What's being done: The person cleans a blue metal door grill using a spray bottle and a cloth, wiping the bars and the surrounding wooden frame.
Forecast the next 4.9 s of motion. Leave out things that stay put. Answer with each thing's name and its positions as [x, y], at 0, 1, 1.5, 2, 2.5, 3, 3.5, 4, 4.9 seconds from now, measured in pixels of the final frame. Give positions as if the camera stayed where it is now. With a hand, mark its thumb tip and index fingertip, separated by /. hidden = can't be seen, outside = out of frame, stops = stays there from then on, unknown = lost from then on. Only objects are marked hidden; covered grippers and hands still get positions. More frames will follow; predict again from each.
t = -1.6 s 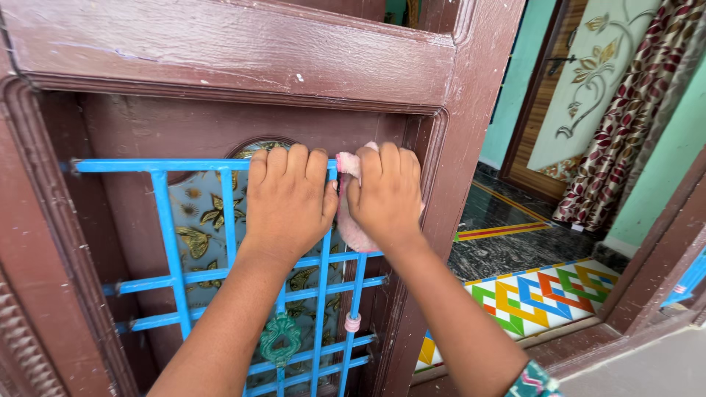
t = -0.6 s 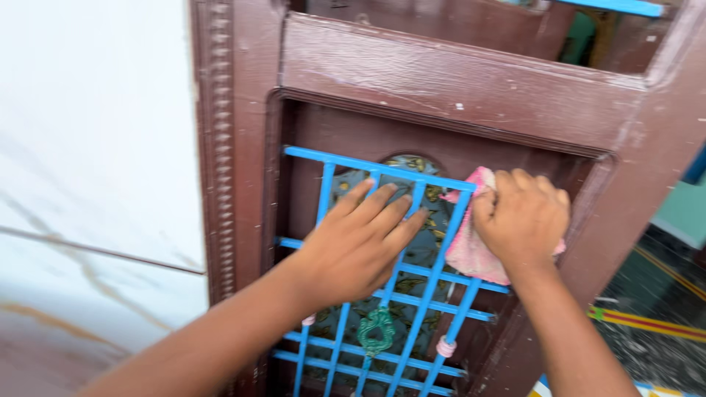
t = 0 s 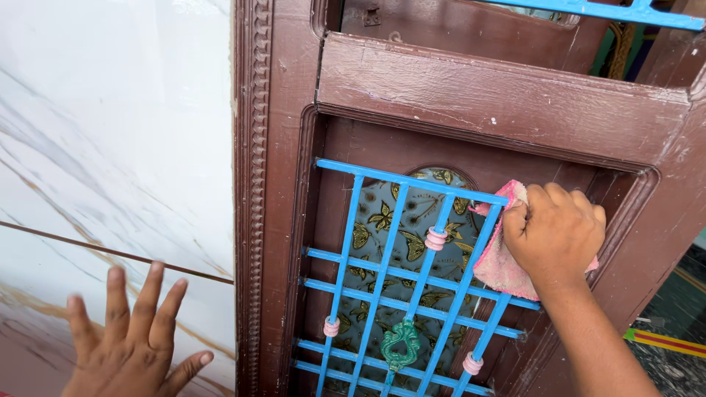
pink cleaning cloth: [507, 248] [517, 305] [683, 202] [604, 279] [625, 270] [633, 295] [555, 320] [522, 331] [331, 371]
left hand: [210, 351]/[176, 279] [535, 239]/[505, 211] [518, 229]/[496, 217] [512, 224]/[495, 212] [519, 221]/[514, 190] [510, 230]/[500, 214] [479, 265]/[505, 202] [376, 345]/[408, 287] outside
right hand: [521, 205]/[531, 209] [510, 318]/[510, 291] [634, 213]/outside [569, 292]/[611, 251] [563, 235]/[573, 209] [549, 237]/[566, 207] [529, 301]/[545, 264] [526, 329]/[529, 293] [333, 326]/[350, 322]

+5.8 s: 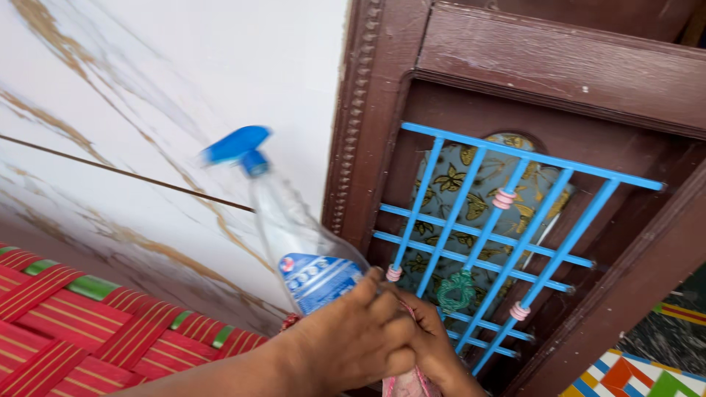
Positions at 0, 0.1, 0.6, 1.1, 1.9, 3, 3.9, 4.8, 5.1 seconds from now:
pink cleaning cloth: [408, 380] outside outside outside outside stops
clear spray bottle with blue trigger: [296, 237] [372, 251] [497, 294] [496, 318] [398, 316] [414, 334] [407, 341] outside outside
left hand: [376, 368]/[390, 347] [431, 396]/[430, 380] [443, 386]/[572, 394] [475, 366]/[469, 312] [405, 357]/[395, 328] [421, 377]/[402, 345] [409, 368]/[401, 334] outside/[422, 396] outside
right hand: [400, 312]/[386, 298] [445, 329]/[423, 313] [508, 375]/[473, 347] [472, 381]/[461, 348] outside/[431, 396] outside/[431, 380] outside/[429, 380] outside/[522, 375] outside/[518, 375]

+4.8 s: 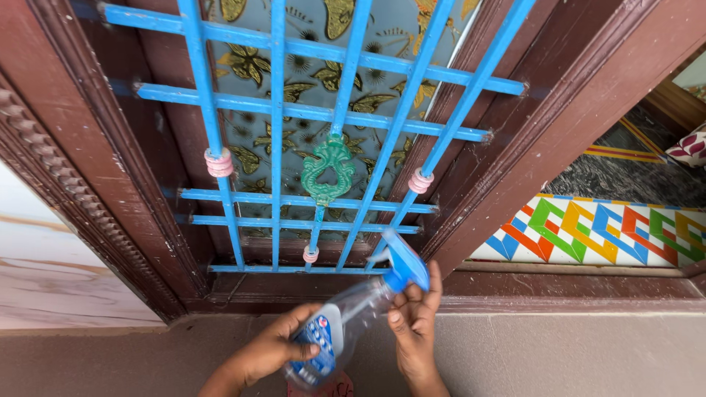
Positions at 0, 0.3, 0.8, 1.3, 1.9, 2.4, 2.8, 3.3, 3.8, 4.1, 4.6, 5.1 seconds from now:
clear spray bottle with blue trigger: [351, 314] [365, 341] [371, 339] [361, 340] [349, 348] [353, 348] [342, 352] [345, 352] [333, 354] [290, 361] [264, 363] [333, 347]
left hand: [317, 350]/[325, 313] [331, 357]/[339, 337] [373, 375]/[356, 349] [373, 374]/[335, 327] [364, 360]/[348, 339] [368, 375]/[359, 345] [349, 353]/[331, 333] [347, 341]/[330, 324] [287, 335]/[268, 316] [272, 328]/[256, 316] [260, 328]/[247, 330] [277, 336]/[266, 324]
right hand: [393, 309]/[433, 265] [407, 318]/[429, 267] [396, 283]/[405, 260] [376, 296]/[360, 286] [353, 303]/[348, 311] [359, 292]/[345, 303] [366, 289]/[340, 293] [372, 289]/[345, 296] [358, 286]/[324, 298] [319, 287]/[302, 305] [287, 289]/[264, 298] [374, 296]/[368, 301]

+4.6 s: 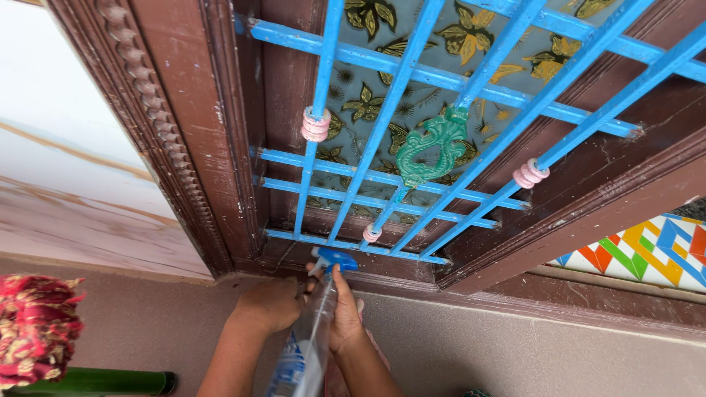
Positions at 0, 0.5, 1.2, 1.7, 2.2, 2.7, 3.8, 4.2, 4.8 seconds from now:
clear spray bottle with blue trigger: [309, 336] [372, 330] [373, 333] [371, 332] [361, 334] [347, 341] [431, 324] [440, 309] [475, 305]
left hand: [307, 300]/[291, 299] [322, 311]/[310, 296] [330, 317]/[320, 297] [341, 322]/[325, 304] [342, 320]/[325, 306] [339, 318]/[324, 299] [332, 309]/[320, 285] [331, 309]/[320, 281] [336, 311]/[328, 283]
right hand: [339, 266]/[312, 270] [423, 287]/[413, 290] [413, 284]/[399, 284] [410, 282]/[405, 287] [405, 282]/[401, 291] [382, 288]/[387, 286] [419, 272]/[416, 250] [409, 246]/[420, 229] [454, 239]/[471, 239]

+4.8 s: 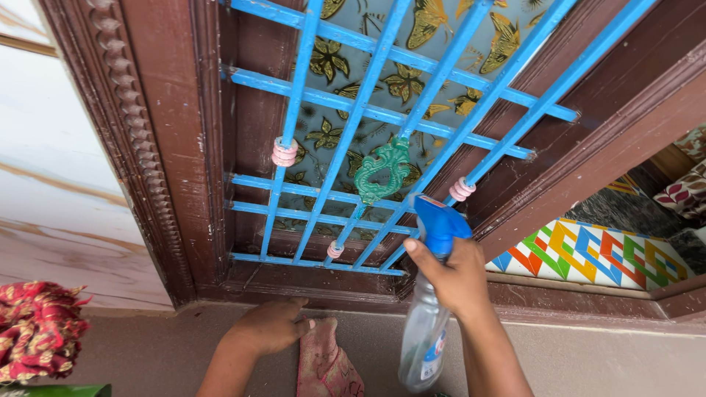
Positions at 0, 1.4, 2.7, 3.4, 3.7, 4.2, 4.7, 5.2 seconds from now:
clear spray bottle with blue trigger: [430, 300] [406, 299] [415, 314] [428, 317] [433, 319] [453, 310] [424, 315] [396, 319]
left hand: [310, 324]/[299, 299] [346, 335]/[345, 265] [343, 359]/[359, 387] [366, 381]/[360, 391] [355, 374]/[349, 388] [357, 312]/[357, 306] [359, 321]/[358, 307] [361, 323]/[360, 307]
right hand: [409, 244]/[424, 244] [485, 306]/[465, 265] [485, 267]/[445, 239] [492, 264]/[448, 239] [491, 275]/[444, 251] [489, 267]/[447, 251] [460, 278]/[422, 255] [423, 270]/[394, 263]

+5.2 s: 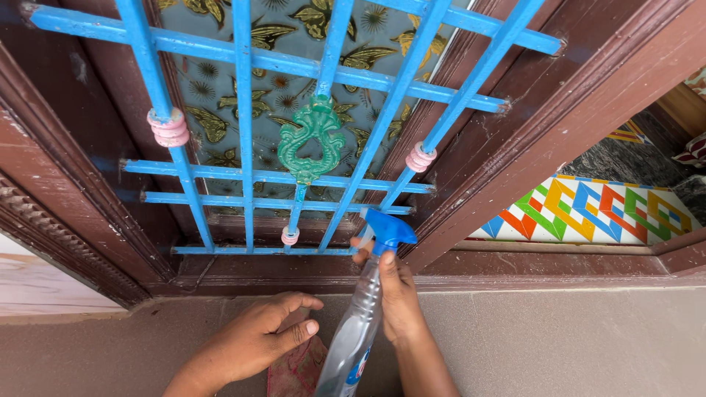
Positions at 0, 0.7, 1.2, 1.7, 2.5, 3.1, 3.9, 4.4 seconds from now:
clear spray bottle with blue trigger: [362, 314] [393, 304] [359, 312] [366, 304] [411, 315] [430, 312] [352, 318] [351, 317]
left hand: [316, 327]/[320, 303] [318, 355]/[315, 289] outside/[317, 336] [320, 395]/[320, 342] [293, 298]/[311, 293] [303, 305]/[318, 293] [355, 346]/[337, 279] [344, 326]/[331, 282]
right hand: [391, 256]/[361, 248] [462, 325]/[444, 259] [422, 261]/[388, 241] [427, 258]/[398, 242] [449, 244]/[384, 243] [446, 248]/[407, 248] [351, 284]/[351, 251] [344, 307]/[382, 234]

